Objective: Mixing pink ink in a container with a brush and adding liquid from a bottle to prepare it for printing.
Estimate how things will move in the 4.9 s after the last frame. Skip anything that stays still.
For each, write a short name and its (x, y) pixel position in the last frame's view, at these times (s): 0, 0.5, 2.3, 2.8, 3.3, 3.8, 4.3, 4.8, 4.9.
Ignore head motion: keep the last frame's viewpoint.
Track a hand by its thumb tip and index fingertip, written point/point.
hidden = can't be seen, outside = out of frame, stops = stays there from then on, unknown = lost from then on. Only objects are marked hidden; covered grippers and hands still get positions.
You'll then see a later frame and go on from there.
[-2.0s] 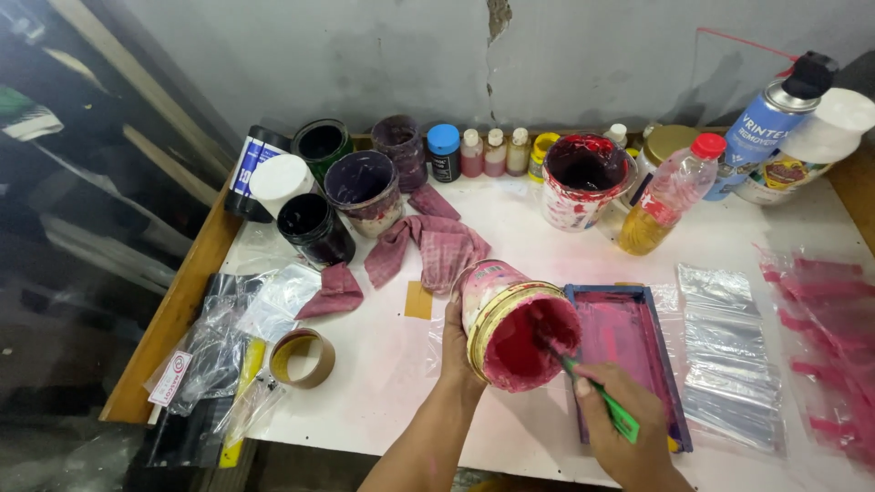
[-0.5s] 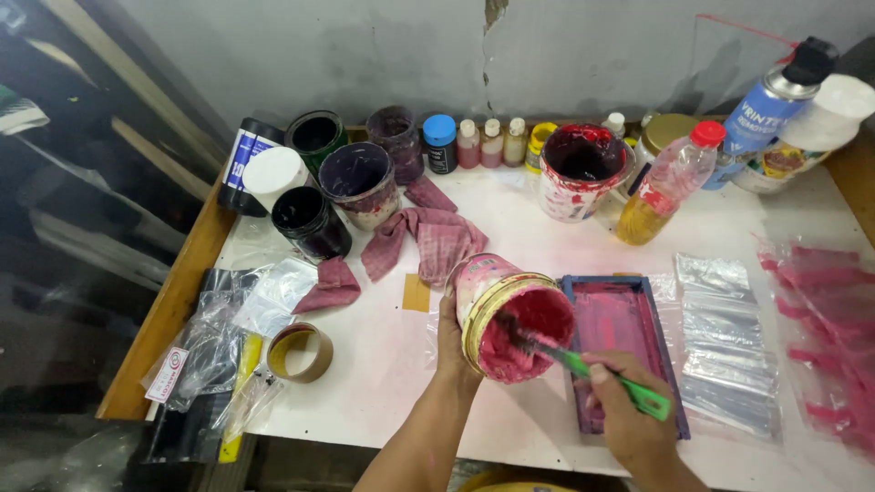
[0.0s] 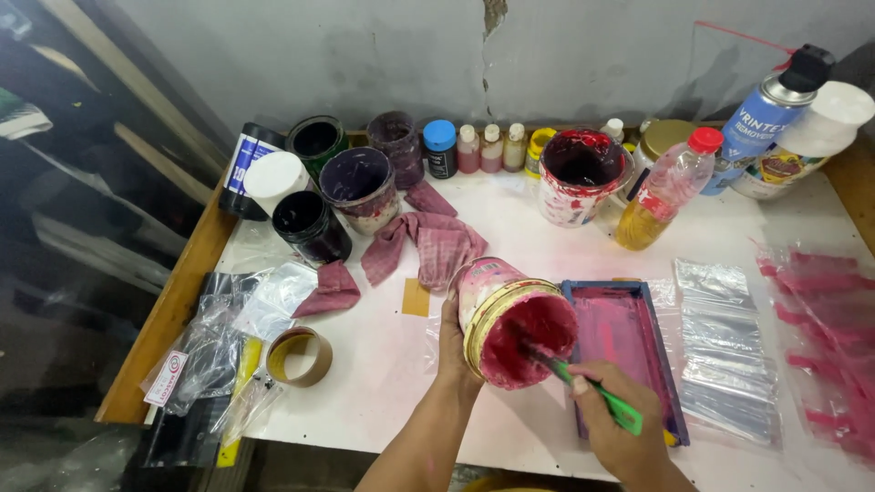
green-handled spatula: (566, 373) (583, 358) (580, 361) (583, 372) (575, 383) (578, 387) (584, 377) stops

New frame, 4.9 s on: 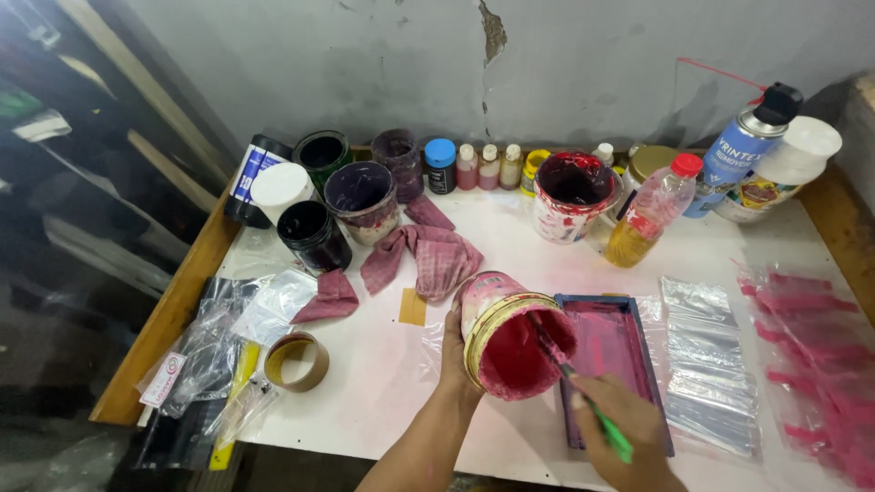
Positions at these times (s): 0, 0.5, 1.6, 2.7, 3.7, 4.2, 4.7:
green-handled spatula: (573, 379) (571, 377) (563, 384) (576, 378) (552, 383) (564, 374) (561, 380)

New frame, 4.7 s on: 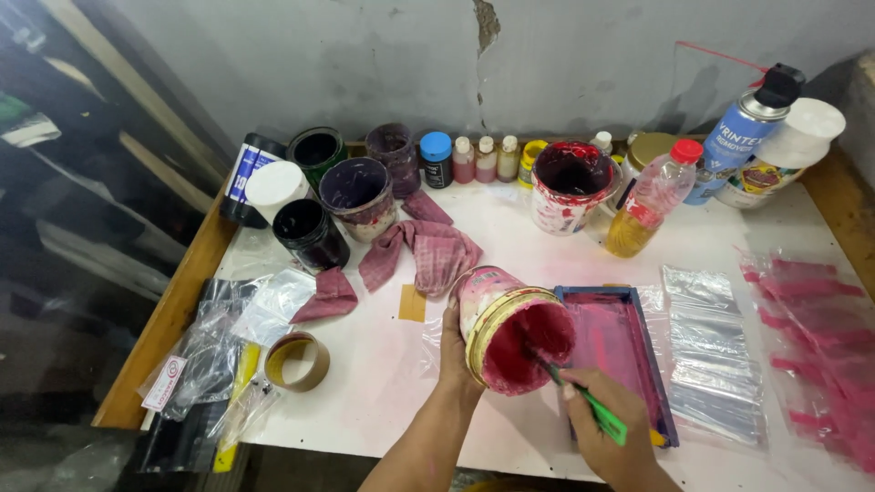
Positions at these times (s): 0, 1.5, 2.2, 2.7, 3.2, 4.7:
green-handled spatula: (559, 376) (589, 376) (555, 371) (572, 374) (558, 378) (542, 387)
right hand: (569, 389)/(559, 377) (614, 393)/(603, 377) (569, 393)/(561, 377) (591, 388)/(579, 375) (576, 393)/(565, 378) (547, 406)/(539, 391)

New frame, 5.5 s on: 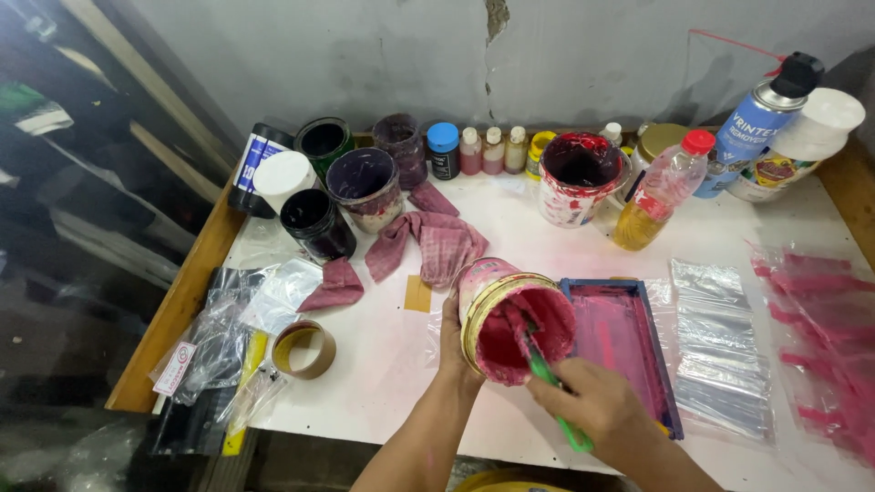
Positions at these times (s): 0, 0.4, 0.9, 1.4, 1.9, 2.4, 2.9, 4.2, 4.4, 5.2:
pink ink tub with yellowish rim: (513, 321) (515, 327) (514, 322) (512, 320) (513, 323) (513, 326) (509, 320) (517, 321) (521, 321) (539, 313)
green-handled spatula: (540, 366) (542, 374) (542, 371) (531, 394) (551, 389) (564, 374) (580, 370) (570, 373) (568, 370) (659, 381)
left hand: (459, 287)/(487, 287) (463, 284)/(494, 286) (462, 288)/(487, 291) (460, 285)/(494, 287) (460, 284)/(486, 287) (456, 288)/(490, 286) (451, 287)/(481, 284) (461, 287)/(491, 284) (461, 283)/(498, 280) (479, 281)/(497, 270)
right hand: (549, 394)/(536, 384) (563, 395)/(533, 388) (556, 404)/(537, 391) (543, 430)/(528, 418) (558, 420)/(549, 408) (586, 384)/(577, 374) (597, 395)/(586, 376) (575, 393)/(571, 378) (573, 391)/(565, 375) (695, 395)/(682, 385)

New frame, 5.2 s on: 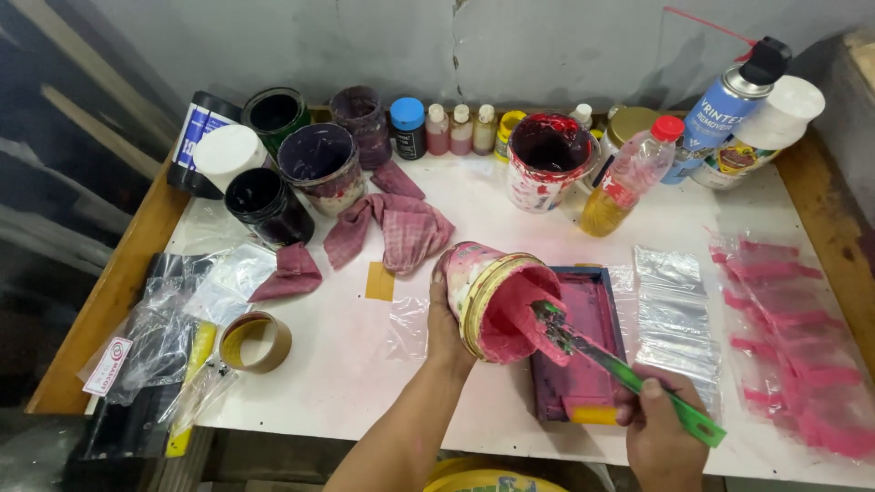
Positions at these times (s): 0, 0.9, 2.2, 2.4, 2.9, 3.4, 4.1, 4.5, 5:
green-handled spatula: (615, 369) (643, 358) (625, 356) (623, 357) (619, 359) (613, 354) stops
left hand: (441, 269)/(460, 257) (448, 265)/(464, 256) (422, 274)/(445, 260) stops
right hand: (648, 383)/(637, 372) (701, 381)/(689, 374) (643, 376)/(637, 364) (638, 378)/(633, 365) (630, 383)/(623, 365) stops

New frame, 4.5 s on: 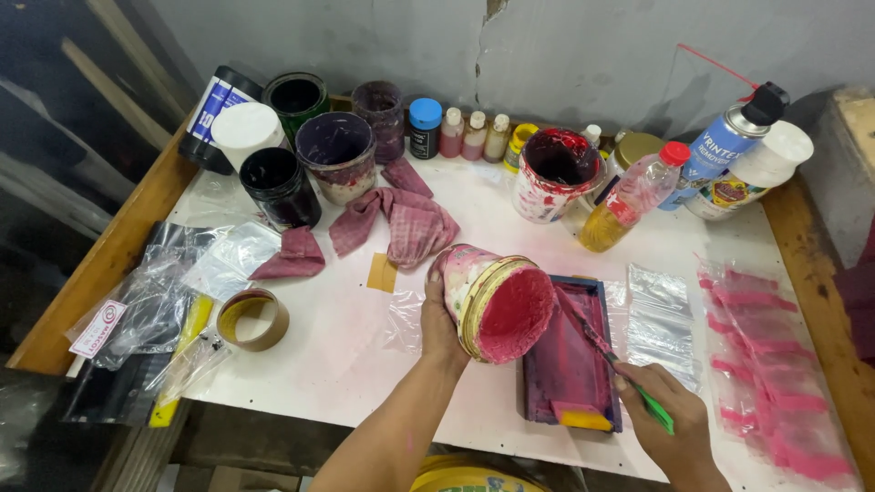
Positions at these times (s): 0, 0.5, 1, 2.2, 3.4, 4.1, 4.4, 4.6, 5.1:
green-handled spatula: (611, 359) (611, 359) (605, 368) (609, 368) (613, 361) (685, 386) (570, 366) (544, 354) (555, 347)
right hand: (619, 387)/(616, 368) (620, 389)/(616, 370) (613, 397)/(603, 378) (618, 394)/(612, 374) (623, 389)/(620, 370) (763, 424)/(727, 411) (573, 391)/(570, 372) (564, 365)/(554, 356) (561, 360)/(553, 347)

